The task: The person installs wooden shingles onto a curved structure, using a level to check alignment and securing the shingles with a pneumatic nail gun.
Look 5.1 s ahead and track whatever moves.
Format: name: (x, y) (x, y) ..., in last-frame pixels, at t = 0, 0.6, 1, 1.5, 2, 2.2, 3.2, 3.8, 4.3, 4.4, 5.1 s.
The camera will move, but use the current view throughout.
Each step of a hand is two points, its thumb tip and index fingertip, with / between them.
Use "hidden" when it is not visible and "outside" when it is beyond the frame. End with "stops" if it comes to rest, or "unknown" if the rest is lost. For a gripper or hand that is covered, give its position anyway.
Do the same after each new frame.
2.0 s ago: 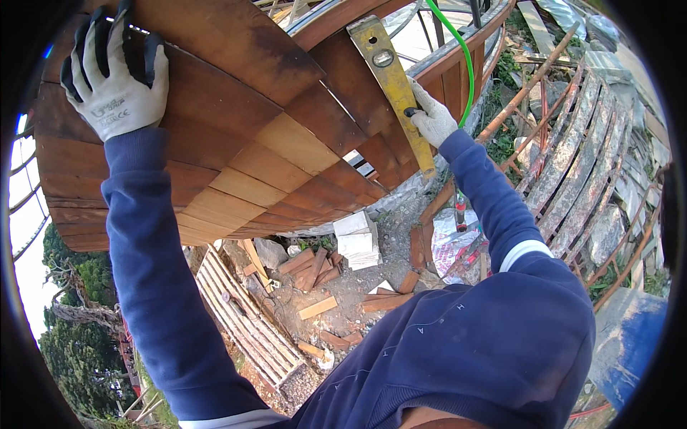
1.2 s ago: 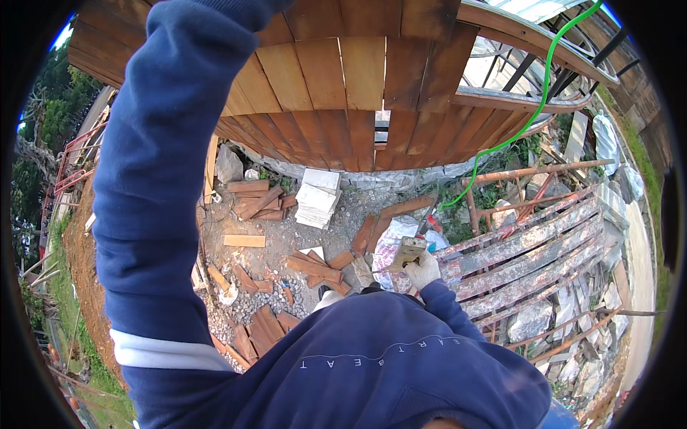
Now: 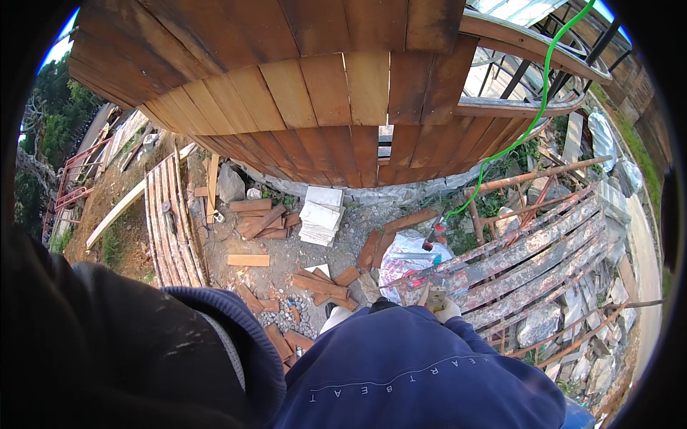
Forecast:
yellow spirit level: (434, 298) (428, 308) (396, 291) (350, 304) (296, 328) (291, 337) (287, 320) (311, 313) (332, 304) (342, 302) (363, 293)
green-handled snips: hidden hidden (450, 316) (450, 316) (450, 316) (450, 316) (450, 316) (450, 316) (450, 316) (450, 316) (412, 266)
left hand: (299, 393)/(315, 294) (310, 245)/(313, 219) (361, 303)/(354, 278) (352, 315)/(347, 297) (298, 337)/(290, 329) (292, 345)/(287, 338) (293, 320)/(288, 319) (312, 317)/(308, 315) (332, 302)/(327, 296) (343, 301)/(336, 295) (367, 297)/(359, 288)
right hand: (430, 312)/(433, 303) (427, 315)/(430, 310) (410, 305)/(411, 293) (400, 307)/(399, 294) (449, 327)/(449, 327) (428, 309)/(427, 306) (371, 299)/(373, 298) (434, 323)/(436, 320) (460, 348)/(465, 346) (461, 333)/(467, 333) (419, 280)/(427, 276)

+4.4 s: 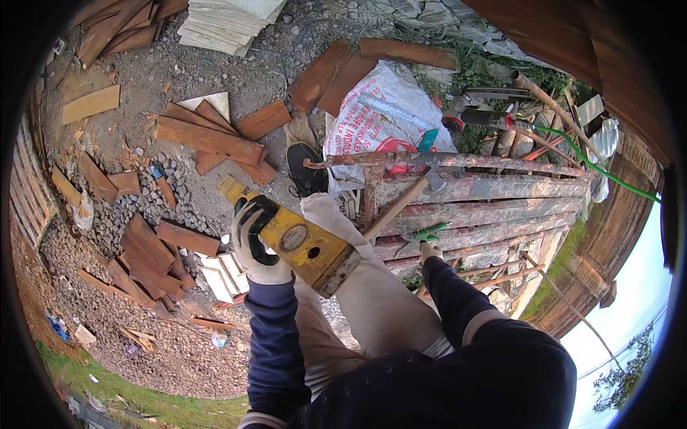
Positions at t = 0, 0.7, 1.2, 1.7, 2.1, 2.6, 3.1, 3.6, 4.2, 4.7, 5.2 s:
yellow spirit level: (281, 231) (331, 204) (332, 196) (310, 183) (207, 198) (206, 299) (201, 234) (196, 199) (243, 187) stops
green-handled snips: (427, 233) (413, 150) (358, 72) stops
wooden-handled hammer: (398, 203) hidden hidden (467, 159) (463, 156) (457, 158) (462, 199) hidden hidden hidden hidden
left hand: (284, 229)/(264, 210) (334, 213)/(326, 193) (329, 207)/(318, 185) (302, 197)/(286, 172) (235, 209)/(208, 207) (179, 281)/(155, 292) (191, 237)/(167, 238) (186, 205)/(172, 201) (330, 273)/(311, 256) (332, 254)/(312, 236) (323, 256)/(307, 239)
right hand: (415, 248)/(420, 248) (423, 187)/(434, 182) (416, 219)/(425, 219) (461, 178)/(475, 168) (458, 175)/(472, 169) (456, 178)/(467, 168) (467, 210)/(473, 199) (442, 151)/(444, 137) (320, 99)/(295, 93) (338, 99)/(318, 93) (327, 100)/(311, 96)

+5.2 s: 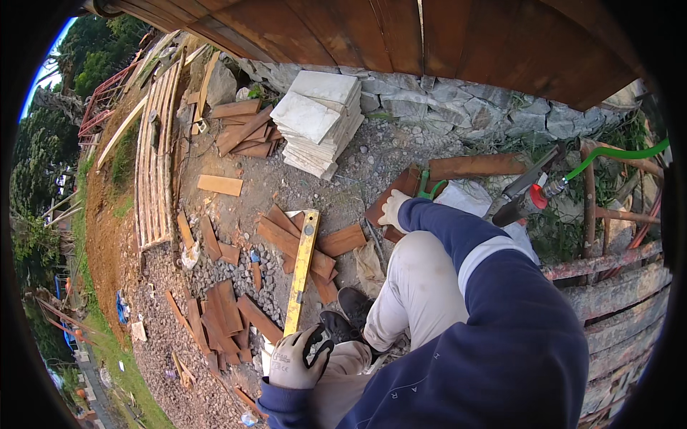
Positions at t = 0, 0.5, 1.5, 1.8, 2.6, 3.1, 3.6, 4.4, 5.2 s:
dark brown wooden shingle: (392, 196) (378, 178) (490, 107) (480, 104) hidden hidden hidden hidden hidden
left hand: (326, 351)/(316, 327) (326, 294)/(319, 271) (438, 164)/(438, 157) (418, 152)/(419, 144) unknown
right hand: (400, 225)/(388, 222) (396, 182)/(385, 169) (534, 116)/(529, 87) (524, 138)/(538, 83) unknown

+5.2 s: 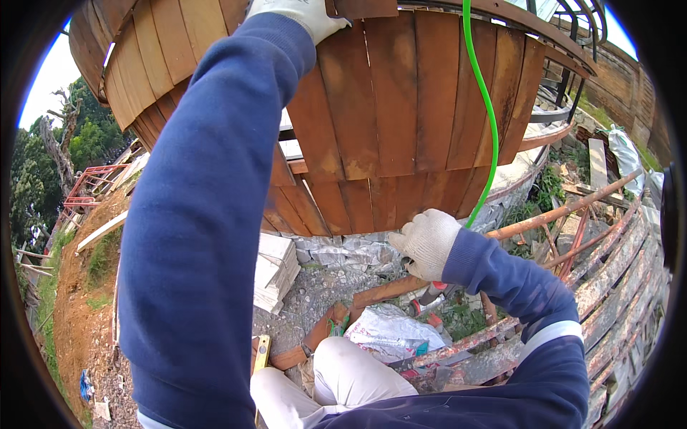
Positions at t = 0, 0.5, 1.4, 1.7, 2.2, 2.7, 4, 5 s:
dark brown wooden shingle: (365, 6) outside outside outside outside stops
pneumatic nail gun with green hose: (432, 297) (404, 320) (435, 291) (465, 218) hidden outside hidden outside
right hand: (415, 257)/(401, 234) (405, 315)/(406, 309) (446, 297)/(445, 286) (465, 240)/(463, 201) outside outside outside outside

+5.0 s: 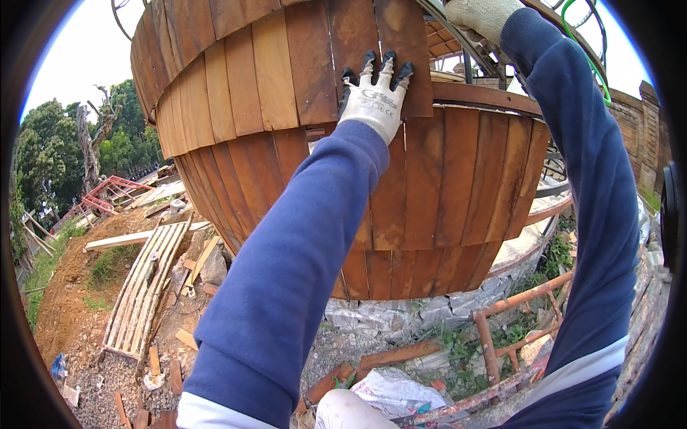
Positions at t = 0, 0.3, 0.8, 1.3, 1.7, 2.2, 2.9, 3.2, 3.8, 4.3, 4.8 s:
dark brown wooden shingle: (405, 56) (404, 53) (404, 70) stops
pneumatic nail gun with green hose: (449, 19) (440, 9) (437, 11) (460, 88) (458, 91) (486, 107) (483, 110) (445, 95) (437, 104) (467, 96) (452, 94)
left hand: (397, 112)/(408, 63) (396, 112)/(407, 63) (383, 127)/(393, 82) (386, 270)/(387, 244) (342, 363)/(338, 348) (320, 402)/(317, 395) (316, 405)/(312, 399) (317, 407)/(312, 405) stops
right hand: (456, 16)/(458, 14) (443, 1)/outside (451, 26)/(448, 16) (490, 126)/(479, 98) (488, 127)/(480, 99) (502, 132)/(492, 126) (499, 145)/(496, 128) (463, 131)/(468, 105) (458, 136)/(461, 112) (484, 135)/(487, 107) (469, 132)/(470, 104)

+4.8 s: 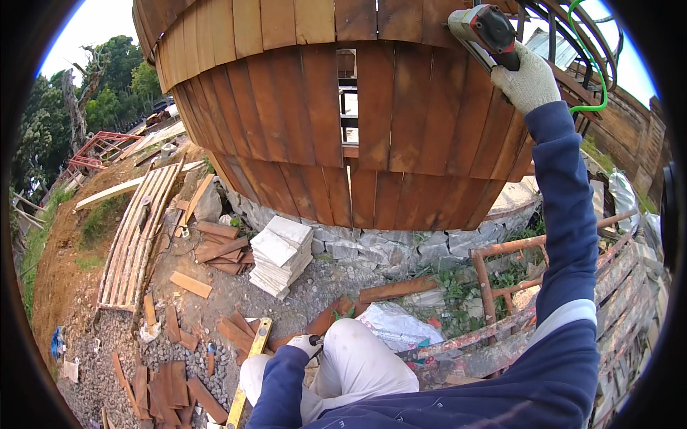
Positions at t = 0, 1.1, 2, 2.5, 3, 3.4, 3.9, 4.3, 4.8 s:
pneumatic nail gun with green hose: (486, 36) (438, 210) (462, 277) (432, 297) stops
left hand: (322, 344)/(317, 344) (323, 347)/(319, 348) (325, 357)/(323, 350) (341, 353)/(334, 346) (336, 360)/(333, 342) (341, 361)/(338, 342) (339, 364)/(336, 349) (339, 364)/(335, 352) (346, 380)/(339, 379)
right hand: (497, 70)/(498, 49) (466, 211)/(462, 183) (431, 302)/(428, 297) (360, 302)/(351, 289) (337, 320)/(329, 313) (338, 321)/(331, 314) (331, 324)/(324, 315) (324, 305)/(321, 298) (314, 325)/(310, 316)

